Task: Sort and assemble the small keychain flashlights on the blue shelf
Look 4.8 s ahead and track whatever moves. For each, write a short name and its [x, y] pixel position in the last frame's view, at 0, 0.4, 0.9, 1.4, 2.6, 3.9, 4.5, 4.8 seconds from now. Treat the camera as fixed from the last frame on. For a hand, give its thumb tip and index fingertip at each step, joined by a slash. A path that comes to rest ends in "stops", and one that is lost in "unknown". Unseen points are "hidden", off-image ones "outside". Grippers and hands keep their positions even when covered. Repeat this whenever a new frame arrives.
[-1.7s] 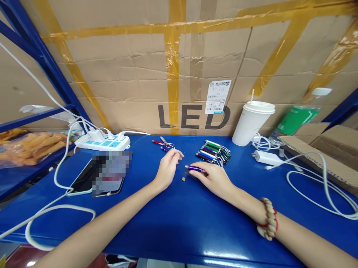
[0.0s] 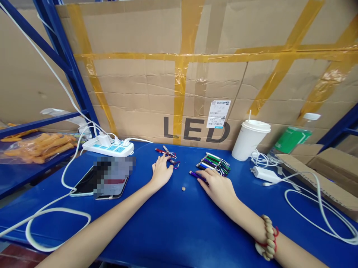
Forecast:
purple keychain flashlight: [171, 162] [173, 163] [178, 165] [177, 166] [195, 176] [195, 179] stops
left hand: [170, 165]/[172, 158] [173, 167]/[176, 159] [179, 168]/[185, 164] [175, 168]/[181, 163] [194, 176]/[200, 175] [187, 167]/[190, 167] stops
right hand: [200, 178]/[197, 173] [206, 175]/[201, 172] [206, 174]/[202, 171] [205, 174]/[200, 170] [197, 177]/[189, 173] [191, 181]/[189, 178] stops

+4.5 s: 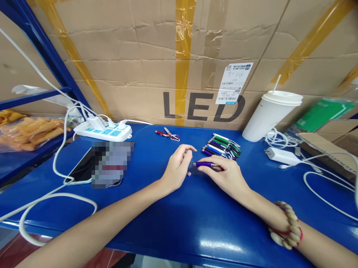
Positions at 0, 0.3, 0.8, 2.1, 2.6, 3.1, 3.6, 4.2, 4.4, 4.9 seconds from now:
purple keychain flashlight: [204, 164] [204, 164] [205, 161] [205, 162] [205, 161] [206, 160] [202, 161] [207, 160] [208, 160] [210, 159]
left hand: [191, 151]/[197, 152] [190, 150]/[197, 153] [190, 149]/[197, 153] [183, 145]/[195, 151] [183, 145]/[195, 151] [185, 146]/[196, 153] [184, 145]/[192, 150] [174, 145]/[170, 135] [172, 143]/[169, 133] [171, 143]/[169, 135]
right hand: [199, 165]/[196, 164] [199, 164]/[196, 162] [201, 162]/[197, 159] [201, 163]/[198, 160] [202, 162]/[197, 159] [203, 161]/[197, 159] [204, 161]/[196, 159] [210, 161]/[207, 159] [211, 161]/[207, 158] [212, 161]/[207, 155]

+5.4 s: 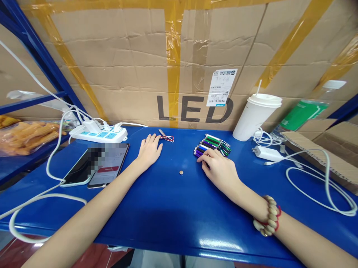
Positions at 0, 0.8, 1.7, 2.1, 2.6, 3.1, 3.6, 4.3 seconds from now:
red keychain flashlight: [158, 138] [169, 146] [190, 163] [192, 167] [192, 164] [191, 163] [192, 163] [193, 166]
left hand: [161, 143]/[162, 136] [172, 145]/[168, 145] [195, 164]/[188, 163] [188, 157]/[186, 161] [184, 151]/[186, 157] [179, 147]/[185, 155] stops
right hand: [205, 161]/[199, 162] [198, 160]/[195, 158] [192, 168]/[186, 163] [188, 170]/[189, 169] [188, 168]/[188, 167] [189, 167]/[187, 166] [189, 167]/[189, 166] [189, 170]/[190, 167]

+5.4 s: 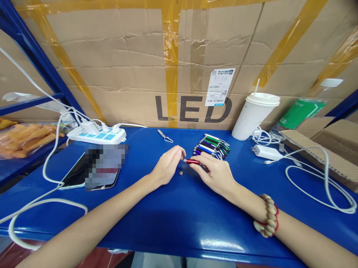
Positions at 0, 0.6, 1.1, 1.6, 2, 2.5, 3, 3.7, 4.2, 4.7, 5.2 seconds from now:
silver keychain flashlight: [161, 133] [161, 133] [161, 133] [161, 133] [160, 134] [175, 144] [173, 150] [192, 156] [185, 158] [192, 160] [189, 162]
left hand: [181, 149]/[186, 158] [180, 151]/[181, 152] [177, 151]/[174, 143] [176, 150]/[174, 143] [176, 148]/[175, 142] [181, 155]/[191, 151] [171, 150]/[176, 151] [191, 161]/[193, 155] [193, 162]/[188, 155] [188, 156]/[186, 163] [182, 150]/[184, 159]
right hand: [191, 162]/[189, 161] [196, 163]/[192, 157] [201, 163]/[196, 155] [198, 162]/[192, 157] [197, 162]/[190, 160] [197, 162]/[190, 161] [196, 163]/[189, 164] [196, 159]/[188, 150] [196, 160]/[185, 155] [190, 164]/[185, 159] [189, 165]/[185, 163]

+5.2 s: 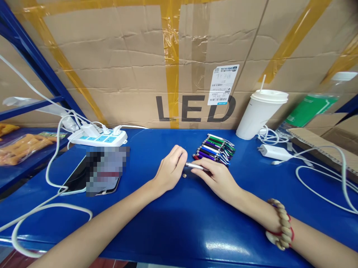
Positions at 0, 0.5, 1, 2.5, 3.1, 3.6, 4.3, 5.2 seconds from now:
red keychain flashlight: [196, 158] [196, 158] [196, 158] [196, 158] [196, 158] [196, 158] [202, 161] [204, 162]
silver keychain flashlight: [194, 166] [195, 167] [195, 166] [196, 167] [200, 167] [200, 166] [204, 170] [203, 168]
bunch of multicolored keychain flashlights: [216, 149] [216, 149] [216, 149] [216, 149] [216, 149] [210, 150] [209, 154] [212, 153]
left hand: [186, 152]/[187, 162] [180, 148]/[185, 157] [181, 148]/[185, 158] [182, 149]/[186, 159] [183, 150]/[186, 160] [185, 152]/[187, 160] [196, 174]/[207, 169] [189, 171]/[206, 171]
right hand: [193, 168]/[188, 165] [191, 170]/[188, 168] [192, 169]/[188, 167] [192, 168]/[190, 166] [198, 167]/[199, 164] [201, 154]/[206, 137] [200, 154]/[205, 138] [207, 152]/[211, 136]

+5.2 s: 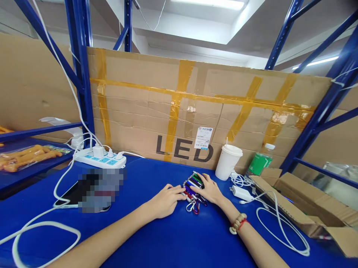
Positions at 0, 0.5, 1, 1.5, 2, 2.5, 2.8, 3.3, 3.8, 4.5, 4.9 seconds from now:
red keychain flashlight: [189, 194] [187, 197] [174, 190] [162, 185] [150, 179] hidden hidden hidden hidden hidden [147, 181]
silver keychain flashlight: [187, 197] [187, 201] [176, 197] [165, 192] [155, 186] hidden hidden hidden [156, 186] [161, 188] [169, 191]
bunch of multicolored keychain flashlights: [195, 186] [192, 188] [184, 187] [168, 178] [156, 172] [159, 171] [160, 173] stops
left hand: [175, 199]/[188, 200] [178, 198]/[187, 203] [171, 192]/[177, 196] [167, 195]/[166, 191] [179, 193]/[176, 193] [163, 177]/[162, 180] [166, 182]/[168, 173] [163, 178]/[163, 170] [160, 180]/[153, 182] [163, 188]/[161, 190] [172, 193]/[172, 192]
right hand: [191, 185]/[195, 172] [186, 198]/[194, 175] [178, 191]/[186, 175] [165, 181]/[169, 168] [153, 181]/[154, 166] [166, 166]/[165, 167] [163, 195]/[170, 196] [163, 197]/[163, 198] [168, 194]/[165, 188] [167, 192]/[166, 191] [185, 184]/[185, 185]

